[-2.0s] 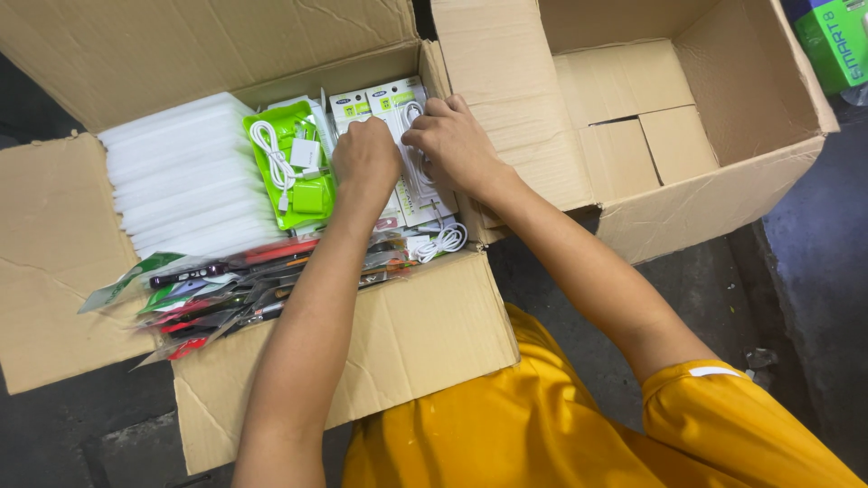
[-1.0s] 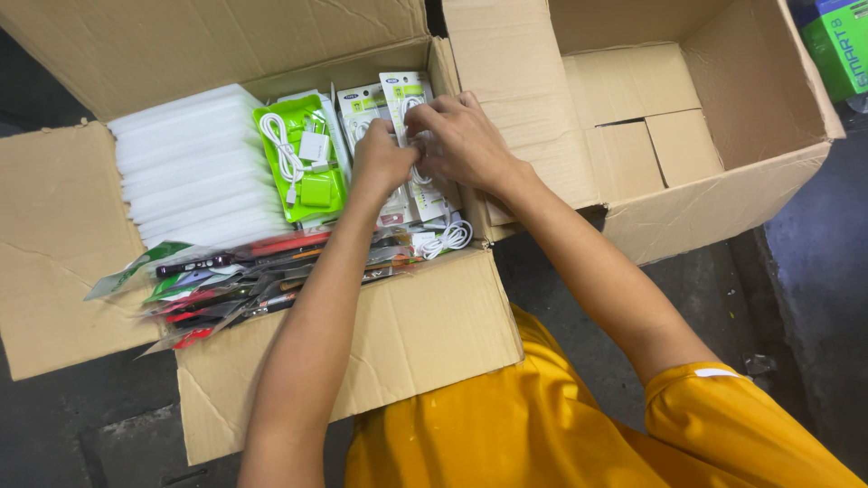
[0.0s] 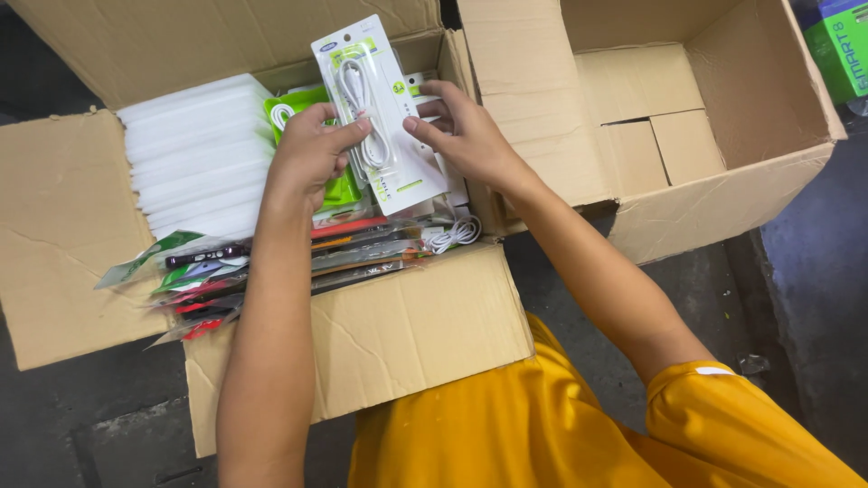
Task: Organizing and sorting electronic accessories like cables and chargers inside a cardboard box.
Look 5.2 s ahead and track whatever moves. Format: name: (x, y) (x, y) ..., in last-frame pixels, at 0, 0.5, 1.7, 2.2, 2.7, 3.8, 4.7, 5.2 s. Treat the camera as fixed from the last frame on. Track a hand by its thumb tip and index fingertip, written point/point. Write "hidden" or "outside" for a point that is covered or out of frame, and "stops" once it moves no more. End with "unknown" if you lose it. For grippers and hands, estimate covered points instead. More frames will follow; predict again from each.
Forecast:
white USB cable pack with green label: (380, 117) (403, 105) (438, 103) (463, 98) (466, 97) (472, 101) stops
left hand: (367, 124)/(360, 116) (387, 116)/(390, 110) (436, 110)/(392, 79) (419, 163)/(395, 136) (419, 140)/(416, 123) (422, 134)/(418, 97) (442, 153)/(447, 93) (442, 188)/(454, 183)
right hand: (408, 125)/(420, 89) (417, 120)/(418, 94) (439, 126)/(456, 80) (461, 115)/(479, 77) (463, 111)/(480, 77) (472, 111)/(480, 82) (479, 109)/(481, 86) (481, 105)/(479, 86)

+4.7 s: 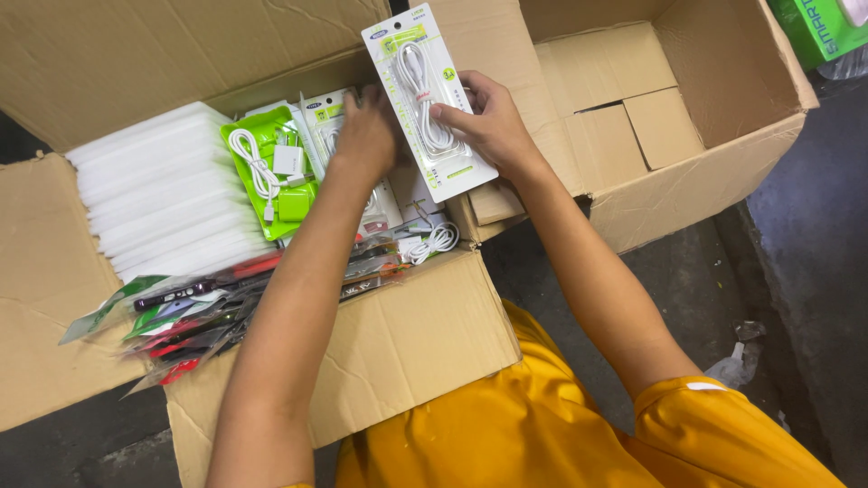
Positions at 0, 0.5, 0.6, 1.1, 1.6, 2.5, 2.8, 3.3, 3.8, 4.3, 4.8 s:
white USB cable pack with green label: (350, 157) (353, 156) (353, 156) (353, 156) (354, 160) (361, 157) (371, 154) (377, 146) (348, 118) (343, 133) (353, 143)
left hand: (408, 155)/(406, 93) (411, 191)/(424, 184) (414, 193)/(426, 184) (417, 185)/(426, 176) (333, 162)/(337, 137) (364, 158)/(344, 134) (379, 160)/(320, 110) (384, 150)/(342, 131) (350, 104)/(316, 88) (344, 118)/(335, 99) (363, 130)/(307, 87)
right hand: (434, 110)/(435, 85) (435, 107)/(433, 86) (435, 108)/(433, 87) (435, 110)/(433, 86) (434, 111)/(433, 86) (431, 114)/(435, 88) (431, 115)/(434, 85) (431, 114)/(434, 87) (451, 95)/(438, 80) (463, 94)/(434, 79) (448, 102)/(427, 88)

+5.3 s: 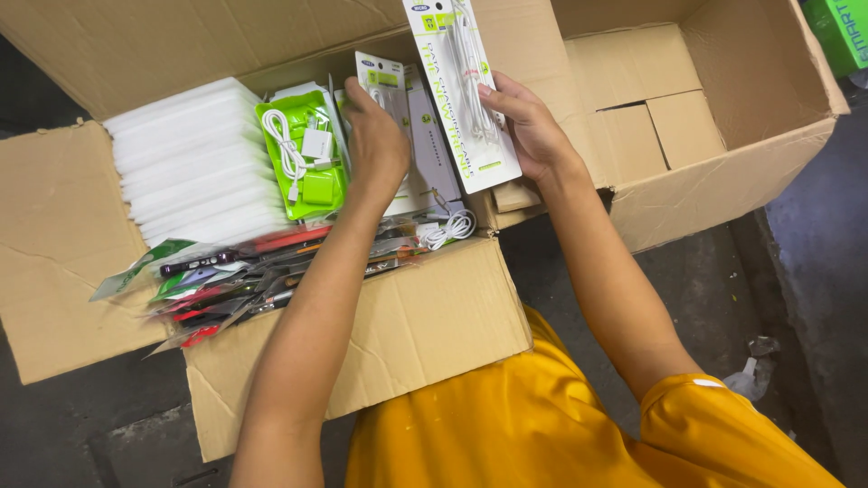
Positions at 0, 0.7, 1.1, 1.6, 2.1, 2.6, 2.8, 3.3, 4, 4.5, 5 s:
white USB cable pack with green label: (461, 91) (459, 94) (461, 95) (457, 97) (457, 100) (456, 101) (456, 101) (459, 102) (463, 99) (462, 97) (444, 100)
white USB cable pack with green label: (388, 134) (389, 147) (386, 150) (386, 149) (382, 155) (377, 152) (375, 147) (375, 143) (378, 149) stops
white and green backing card: (429, 142) (429, 142) (429, 142) (429, 142) (417, 140) (415, 140) (415, 138) (420, 139) (417, 140) stops
left hand: (398, 131)/(344, 76) (409, 123)/(406, 102) (398, 156)/(404, 141) (419, 159)/(433, 140) (432, 170)/(438, 157) (415, 171)/(424, 182) (422, 161)/(420, 162) (417, 168)/(436, 145) (432, 156)/(437, 161) (437, 147)/(436, 154) (396, 105)/(411, 108)
right hand: (484, 88)/(461, 77) (479, 90)/(459, 78) (480, 90)/(459, 78) (474, 92)/(459, 80) (474, 94)/(457, 83) (474, 93)/(457, 82) (473, 94)/(457, 83) (475, 98)/(460, 85) (487, 90)/(463, 81) (485, 89)/(462, 79) (458, 95)/(448, 83)

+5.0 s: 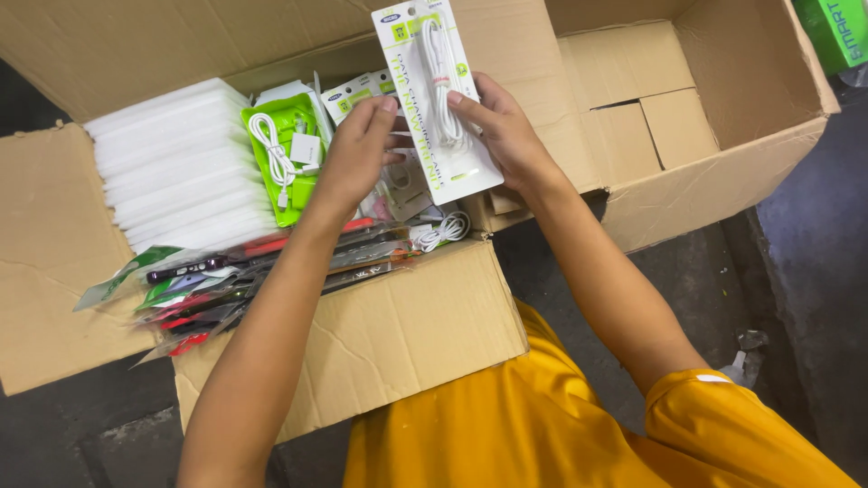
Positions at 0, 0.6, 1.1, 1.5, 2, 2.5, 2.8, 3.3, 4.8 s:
white USB cable pack with green label: (438, 100) (333, 136) (298, 134) (268, 132) (275, 141) (273, 139) (277, 139) (280, 141) (286, 144)
white USB cable pack with green label: (376, 150) (378, 150) (379, 151) (373, 151) (368, 157) (383, 144) (371, 141) (362, 145) (355, 153)
left hand: (390, 106)/(405, 108) (338, 144)/(314, 115) (296, 142)/(282, 118) (268, 143)/(254, 118) (274, 150)/(261, 126) (271, 151)/(259, 127) (274, 149)/(262, 125) (278, 152)/(266, 127) (284, 157)/(272, 131)
right hand: (453, 95)/(442, 83) (346, 127)/(332, 122) (393, 143)/(408, 128) (378, 182)/(407, 139) (377, 184)/(404, 144) (386, 157)/(405, 134) (376, 146)/(390, 139) (366, 154)/(393, 141) (413, 127)/(408, 121)

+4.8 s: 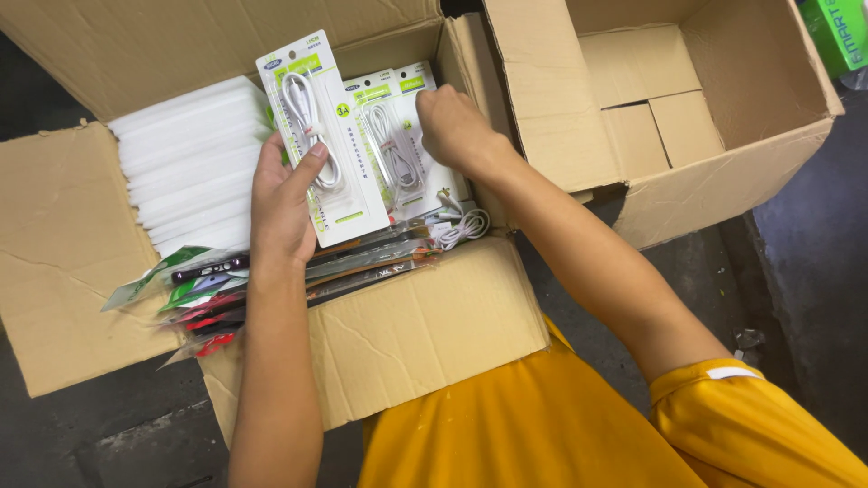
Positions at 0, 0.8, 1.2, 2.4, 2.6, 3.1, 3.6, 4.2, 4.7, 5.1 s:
left hand: (323, 150)/(308, 126) (322, 151)/(307, 127) (322, 151)/(309, 127) (321, 152)/(305, 127) (321, 153)/(306, 127) (307, 155)/(290, 126) (307, 154)/(289, 124) (306, 153)/(289, 122) (312, 153)/(294, 124) (317, 150)/(301, 123)
right hand: (439, 124)/(433, 119) (439, 88)/(432, 79) (440, 108)/(434, 57) (391, 150)/(411, 133) (390, 150)/(417, 136) (387, 162)/(413, 144) (377, 156)/(409, 146) (456, 176)/(444, 139) (451, 171)/(429, 126) (449, 165)/(433, 125)

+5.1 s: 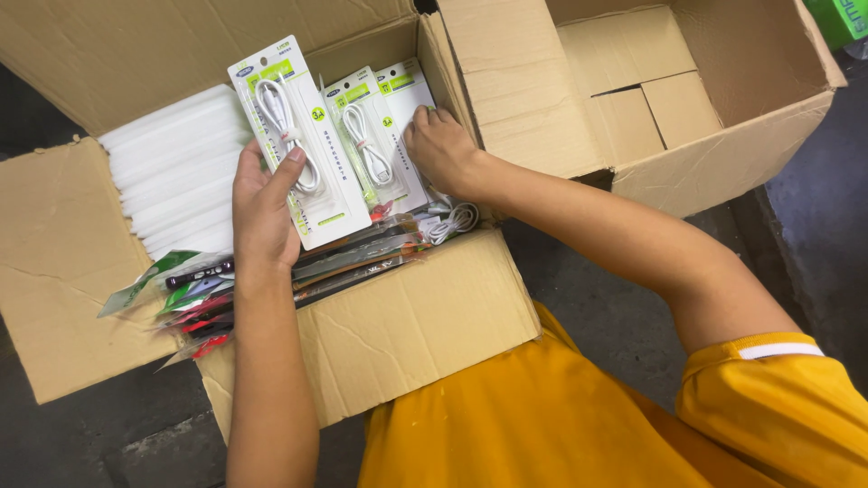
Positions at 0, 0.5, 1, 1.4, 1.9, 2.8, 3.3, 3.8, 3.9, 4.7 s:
white USB cable pack with green label: (300, 142) (370, 106) (404, 106) (363, 110) (279, 121) (285, 130) (282, 129) (288, 128) (290, 127) (308, 122)
clear blister with coiled white cable: hidden hidden hidden (424, 109) (421, 126) (429, 130) (419, 130) (424, 129) (425, 129) (417, 122)
left hand: (299, 154)/(283, 129) (363, 115)/(361, 98) (384, 115)/(373, 104) (336, 114)/(337, 100) (252, 137)/(248, 115) (260, 148)/(254, 122) (253, 149)/(251, 128) (260, 151)/(258, 132) (262, 151)/(258, 131) (282, 144)/(277, 117)
right hand: (437, 162)/(419, 123) (390, 108)/(387, 96) (420, 105)/(431, 92) (419, 94)/(425, 79) (429, 114)/(407, 59) (447, 159)/(421, 124) (441, 169)/(412, 131) (423, 177)/(435, 173) (425, 177)/(436, 173) (428, 126)/(421, 128)

